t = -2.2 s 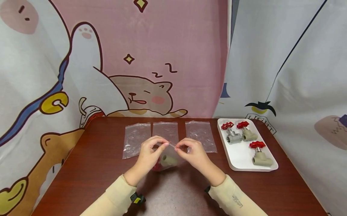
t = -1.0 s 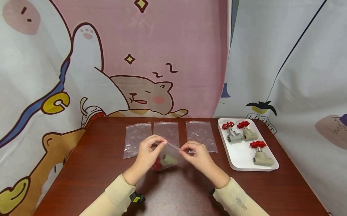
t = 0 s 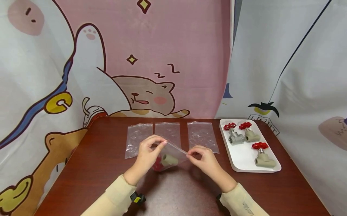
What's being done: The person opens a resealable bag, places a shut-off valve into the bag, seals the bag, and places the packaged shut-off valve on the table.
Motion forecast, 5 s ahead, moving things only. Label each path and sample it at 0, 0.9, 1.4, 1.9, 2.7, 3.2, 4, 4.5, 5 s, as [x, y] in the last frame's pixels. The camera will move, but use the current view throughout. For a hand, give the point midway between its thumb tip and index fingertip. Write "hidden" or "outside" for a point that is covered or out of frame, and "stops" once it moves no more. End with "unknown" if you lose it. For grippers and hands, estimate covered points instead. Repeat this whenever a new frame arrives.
clear zip bag containing a red-handled valve: [166, 158] [166, 158] [167, 158] [167, 158] [168, 157] [167, 157] [167, 157] [167, 157] [149, 152]
left hand: [170, 142] [169, 142] [169, 142] [170, 142] [171, 142] [170, 141] [169, 141] [168, 142] [145, 133]
right hand: [191, 156] [194, 158] [194, 158] [195, 158] [197, 159] [219, 152] [282, 154] [282, 157] [282, 158]

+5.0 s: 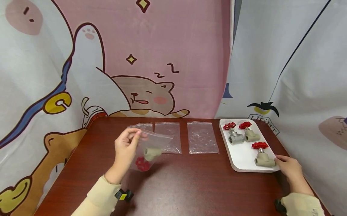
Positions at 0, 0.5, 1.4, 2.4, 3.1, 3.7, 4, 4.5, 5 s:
clear zip bag containing a red-handled valve: [149, 152] [115, 147] [108, 142] [111, 140] [109, 139] [110, 138] [108, 138] [107, 137] [106, 140]
left hand: [144, 133] [109, 129] [103, 122] [111, 120] [103, 143] [107, 146] [104, 144] [102, 143] [94, 143]

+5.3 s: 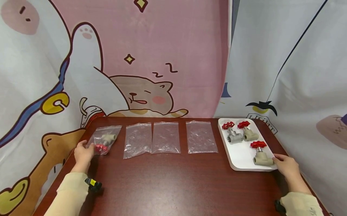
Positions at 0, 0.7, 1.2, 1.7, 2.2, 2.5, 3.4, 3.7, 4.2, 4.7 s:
left hand: [90, 142] [123, 132] [132, 135] [130, 141] [129, 142] [131, 141] [129, 134] [127, 130] [131, 128] [137, 128]

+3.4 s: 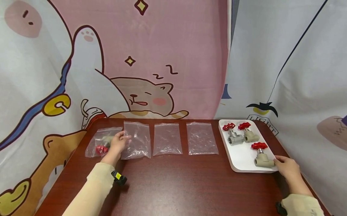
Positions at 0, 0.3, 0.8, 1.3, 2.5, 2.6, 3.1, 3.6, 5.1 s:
empty clear zip bag: [137, 140] [135, 139] [138, 136] [144, 137] [159, 145] [161, 147] [164, 149] [164, 151] [160, 157]
left hand: [130, 135] [128, 132] [131, 130] [138, 130] [153, 140] [155, 141] [159, 143] [160, 144] [174, 155]
right hand: [282, 158] [282, 158] [281, 158] [282, 155] [206, 145] [201, 145] [190, 143] [188, 146] [178, 155]

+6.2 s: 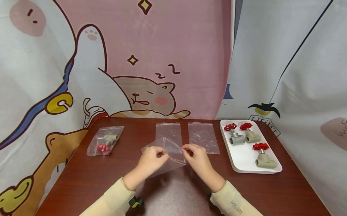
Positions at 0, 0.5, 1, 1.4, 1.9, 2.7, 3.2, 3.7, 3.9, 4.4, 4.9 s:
empty clear zip bag: [164, 157] [165, 158] [165, 161] [163, 160] [160, 158] [157, 157] [158, 154] [161, 153] stops
left hand: [170, 158] [170, 149] [166, 140] [167, 142] [170, 143] [173, 147] [168, 143] [166, 143] stops
right hand: [186, 150] [184, 151] [184, 152] [184, 150] [181, 149] [175, 157] [181, 150] [211, 138] [226, 136] [257, 140] [267, 150]

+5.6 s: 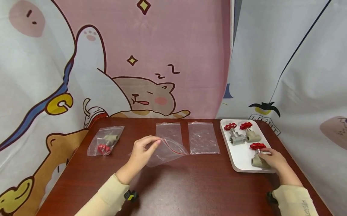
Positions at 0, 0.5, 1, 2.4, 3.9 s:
beige shut-off valve with red handwheel: [259, 158] [259, 158] [261, 151] [236, 143] [198, 142]
right hand: [266, 152] [263, 153] [266, 147] [242, 141] [202, 141]

